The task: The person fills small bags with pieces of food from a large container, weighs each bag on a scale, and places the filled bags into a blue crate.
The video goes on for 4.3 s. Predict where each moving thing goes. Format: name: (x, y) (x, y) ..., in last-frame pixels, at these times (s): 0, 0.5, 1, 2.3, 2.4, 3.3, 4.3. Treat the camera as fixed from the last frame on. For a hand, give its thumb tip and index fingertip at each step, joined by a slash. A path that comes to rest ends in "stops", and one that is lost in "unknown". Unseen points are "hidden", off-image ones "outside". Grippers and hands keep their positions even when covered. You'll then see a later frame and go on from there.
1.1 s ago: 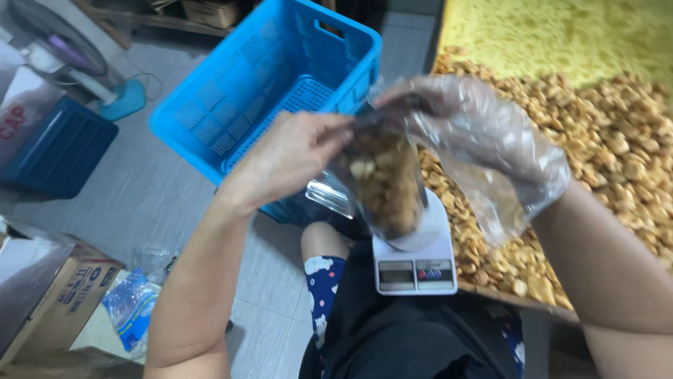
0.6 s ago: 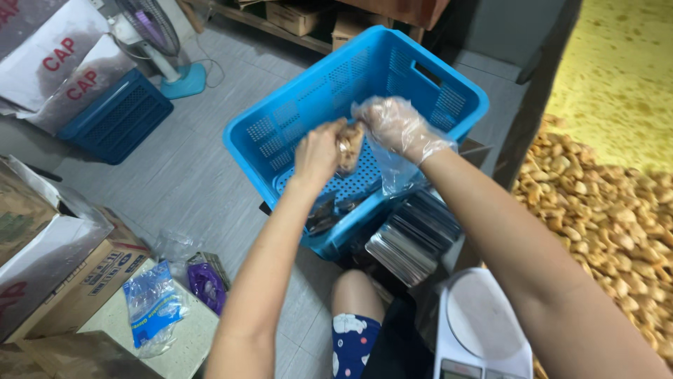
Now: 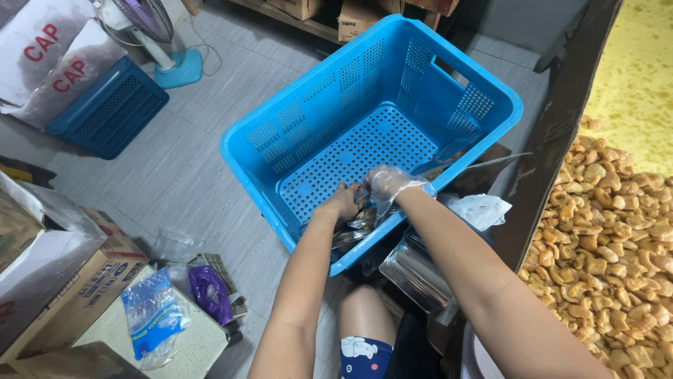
empty silver foil bag: hidden hidden hidden (640, 340) (661, 377) outside outside
left hand: (358, 206)/(359, 185) (353, 189)/(323, 167) (380, 269)/(383, 264) outside outside outside (642, 327)/(618, 286)
right hand: (374, 196)/(365, 185) (448, 175)/(441, 155) (538, 272)/(528, 250) outside outside outside outside

